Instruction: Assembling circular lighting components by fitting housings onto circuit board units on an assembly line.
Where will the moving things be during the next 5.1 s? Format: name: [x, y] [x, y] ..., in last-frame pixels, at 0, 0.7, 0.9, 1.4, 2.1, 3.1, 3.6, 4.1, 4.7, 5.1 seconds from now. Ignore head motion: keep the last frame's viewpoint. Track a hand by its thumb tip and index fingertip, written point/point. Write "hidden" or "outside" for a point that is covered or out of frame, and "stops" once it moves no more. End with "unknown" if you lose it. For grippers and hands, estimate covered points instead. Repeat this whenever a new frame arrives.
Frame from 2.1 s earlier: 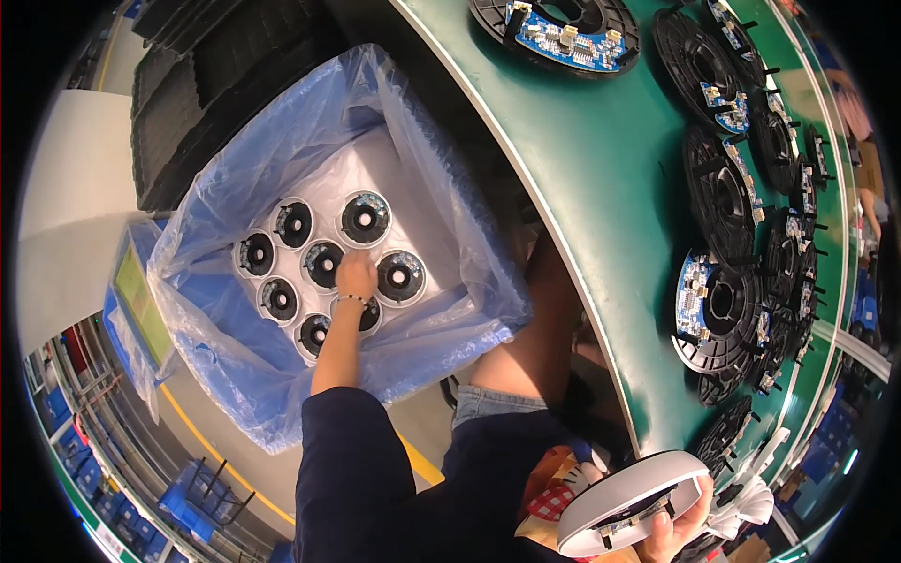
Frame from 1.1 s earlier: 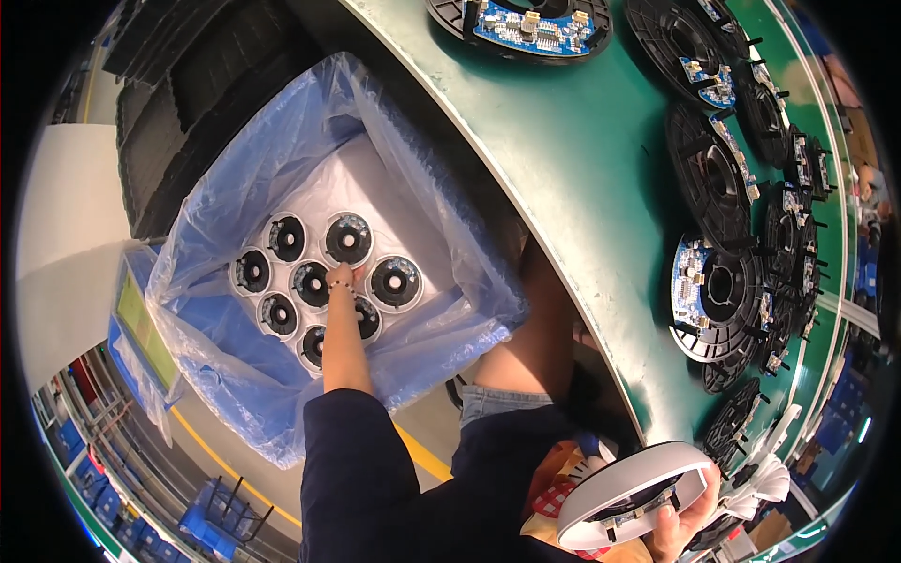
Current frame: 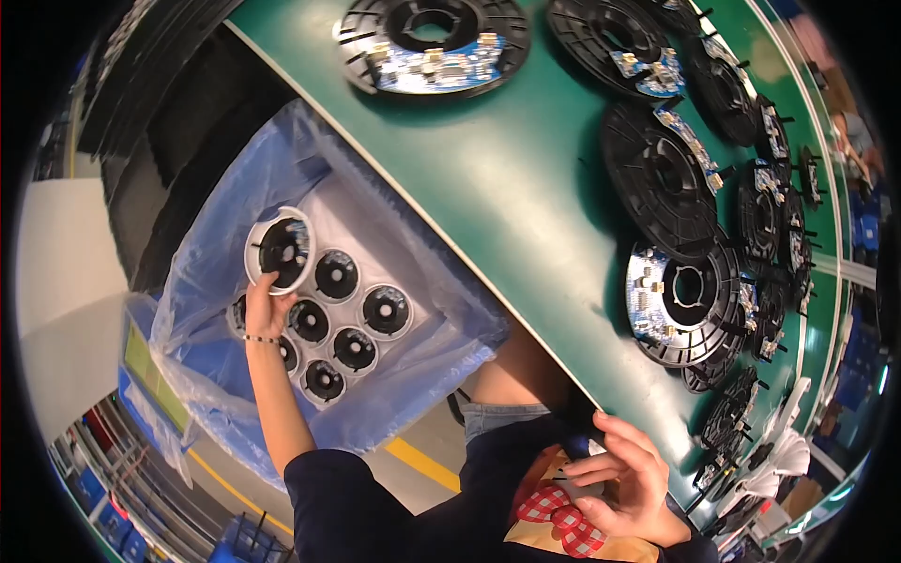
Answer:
white housing with black circuit disc: [280, 251] [306, 239] stops
black disc with blue circuit board: hidden hidden hidden hidden [864, 296] [833, 299] [821, 295] [797, 357] stops
white housing with black circuit disc: hidden hidden hidden hidden [789, 395] [789, 395] [789, 395] [789, 395] [779, 380] [825, 412]
white housing with black circuit disc: hidden hidden hidden hidden [730, 490] [730, 490] [730, 490] [730, 490] [724, 493] [737, 519]
left hand: [278, 271]/[285, 262] [309, 258]/[315, 252] [308, 263]/[317, 259] [311, 257]/[315, 260] [288, 268]/[268, 261] [830, 292]/[840, 304] [809, 307]/[815, 306] [795, 376]/[811, 368] [789, 364]/[785, 357] [834, 402]/[833, 380]
right hand: [573, 500]/[612, 429] [576, 481]/[596, 464] [577, 473]/[595, 463] [588, 458]/[590, 459] [688, 516]/[706, 510] [742, 490]/[752, 491] [775, 445]/[792, 441] [718, 508]/[721, 513] [712, 500]/[713, 493] [717, 531]/[723, 519]

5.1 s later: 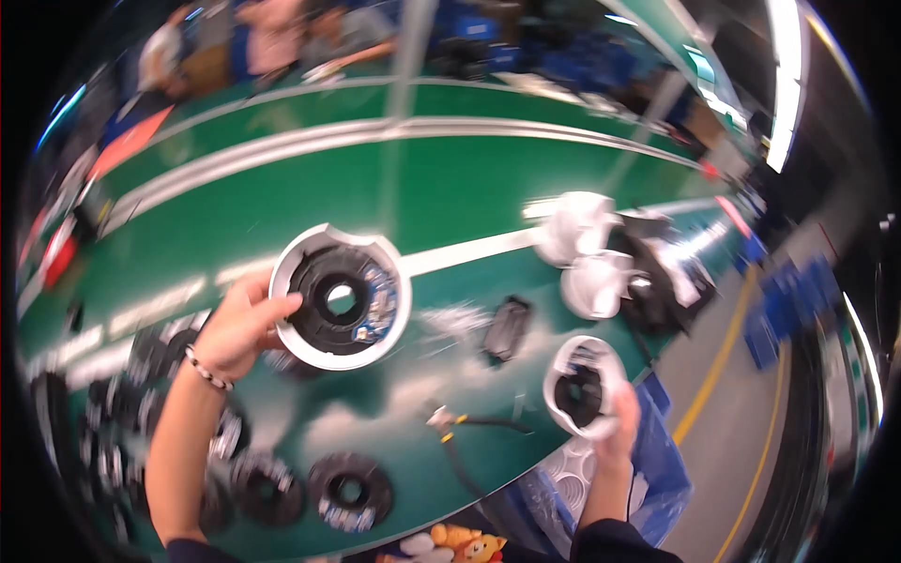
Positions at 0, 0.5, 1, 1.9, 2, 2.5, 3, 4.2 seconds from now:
white housing with black circuit disc: [339, 298] hidden [261, 562] [298, 545] [301, 543] [295, 544] [298, 544] outside
white housing with black circuit disc: [584, 387] outside outside outside outside outside outside outside
right hand: [620, 394]/[610, 375] [417, 559]/[392, 516] outside/[309, 534] [342, 556]/[325, 523] [345, 555]/[326, 524] outside/[308, 538] outside/[297, 536] outside

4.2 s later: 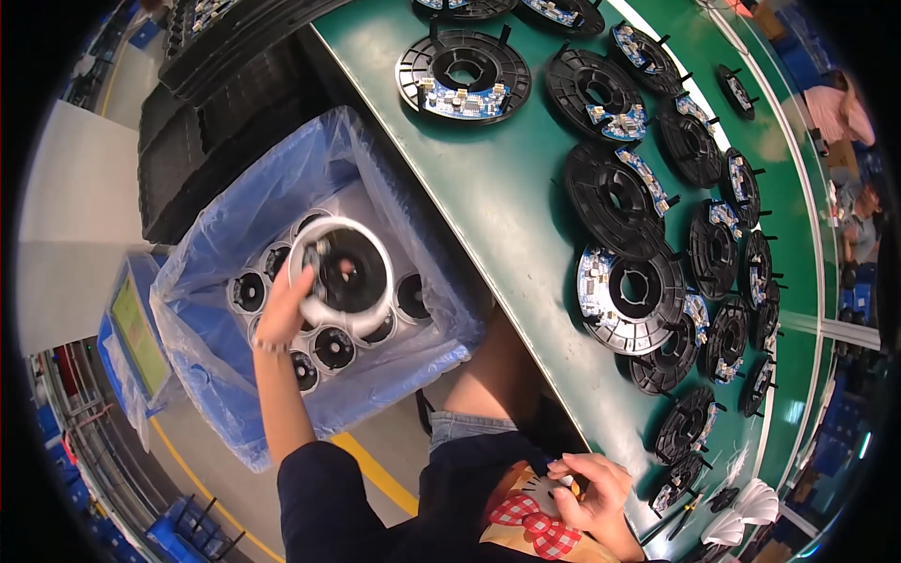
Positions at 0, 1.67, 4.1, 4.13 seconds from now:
left hand: [320, 270]/[333, 247] [367, 266]/[367, 272] outside outside
right hand: [552, 487]/[567, 455] [541, 485]/[547, 471] [722, 531]/[726, 536] [722, 532]/[726, 537]

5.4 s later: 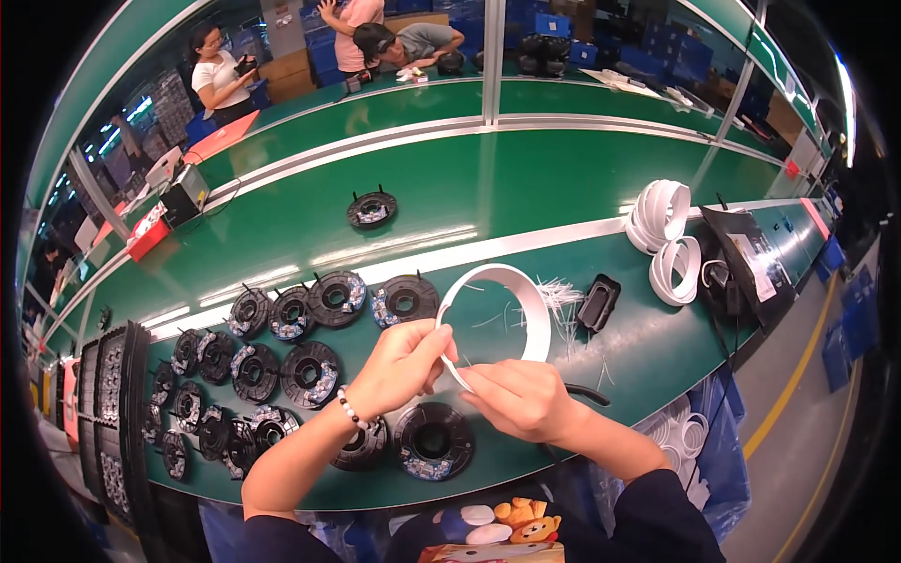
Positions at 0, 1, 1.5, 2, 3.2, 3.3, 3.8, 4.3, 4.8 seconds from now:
white plastic housing ring: [494, 324] [513, 323] [519, 323] [508, 306] [368, 362] [369, 360] [366, 365] [361, 358] [361, 348]
black disc with blue circuit board: [372, 211] [372, 211] [416, 217] [375, 286] [372, 363] [375, 362] [373, 365] [368, 362] [368, 354]
left hand: [450, 332]/[452, 356] [401, 189]/[393, 168] [410, 211]/[395, 204] [355, 294]/[344, 279] [306, 338]/[367, 318] [299, 339]/[367, 314] [321, 354]/[366, 325] [326, 355]/[361, 323] [312, 337]/[356, 320]
right hand: [474, 396]/[467, 373] [505, 372]/[535, 283] [508, 370]/[541, 285] [497, 366]/[533, 254] [383, 420]/[360, 311] [383, 418]/[364, 304] [387, 421]/[361, 304] [366, 411]/[376, 293] [392, 388]/[363, 358]

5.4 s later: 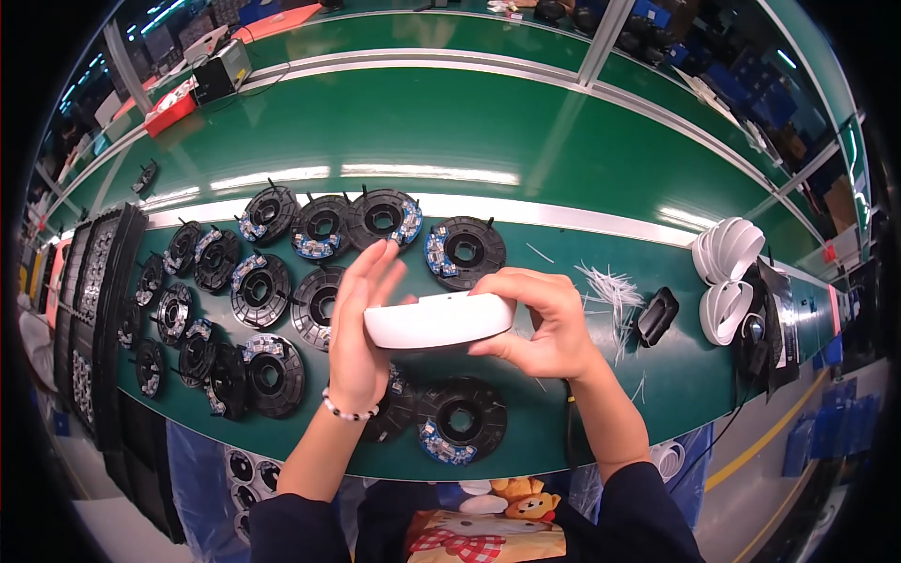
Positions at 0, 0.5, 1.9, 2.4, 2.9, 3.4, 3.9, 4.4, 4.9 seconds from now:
white plastic housing ring: [439, 320] [439, 316] [460, 327] [453, 347] [453, 351] [456, 363] [451, 366] [482, 380] [439, 316]
black disc with blue circuit board: [443, 348] [445, 345] [459, 322] [452, 340] [452, 344] [458, 332] [453, 338] [476, 354] [438, 307]
left hand: [350, 280]/[389, 254] [425, 362]/[387, 290] [419, 312]/[415, 264] [420, 308]/[420, 292] [422, 312]/[420, 300] [468, 368]/[431, 335] [459, 374]/[419, 342] [456, 394]/[427, 363] [380, 295]/[390, 284]
right hand: [468, 354]/[472, 300] [478, 344]/[479, 284] [476, 271]/[475, 262] [460, 297]/[474, 292] [460, 301]/[482, 302] [468, 343]/[491, 320] [470, 355]/[487, 328] [480, 359]/[528, 332] [463, 294]/[479, 270]

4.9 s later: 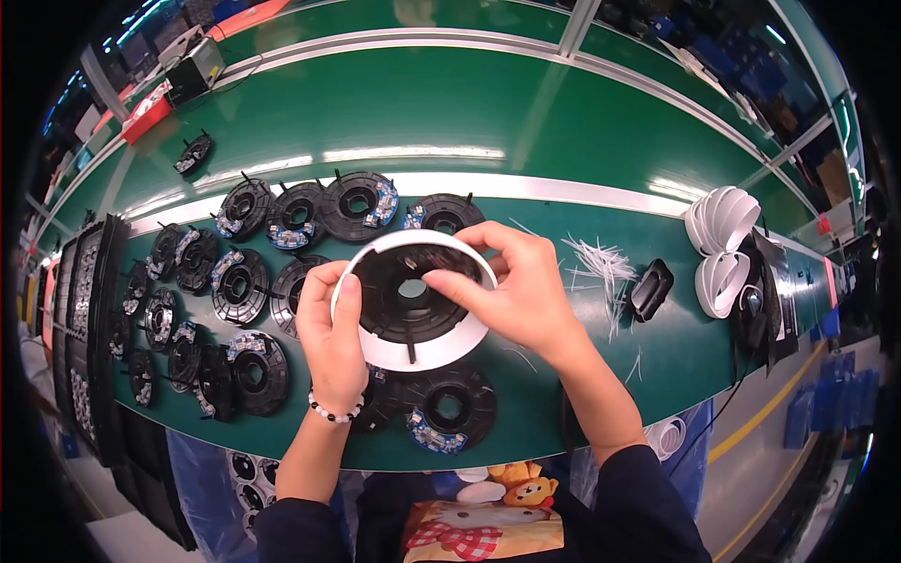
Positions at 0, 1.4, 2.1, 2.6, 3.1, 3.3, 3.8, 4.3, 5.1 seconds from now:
white plastic housing ring: [414, 300] [419, 313] [415, 322] [417, 332] [420, 346] [418, 338] [444, 351] [439, 317] [445, 329]
black disc with blue circuit board: [412, 291] [419, 310] [418, 321] [420, 332] [419, 342] [418, 336] [441, 349] [437, 312] [441, 324]
left hand: [352, 282]/[363, 270] [333, 273]/[413, 256] [332, 270]/[420, 252] [369, 305]/[423, 275] [367, 349]/[418, 286] [364, 342]/[417, 284] [390, 323]/[436, 292] [393, 285]/[411, 266] [347, 275]/[442, 270]
right hand: [438, 276]/[454, 250] [457, 243]/[442, 234] [430, 392]/[411, 250] [437, 398]/[408, 263] [455, 410]/[399, 270] [452, 410]/[400, 267] [448, 285]/[458, 286] [456, 261]/[470, 265] [445, 264]/[455, 264]

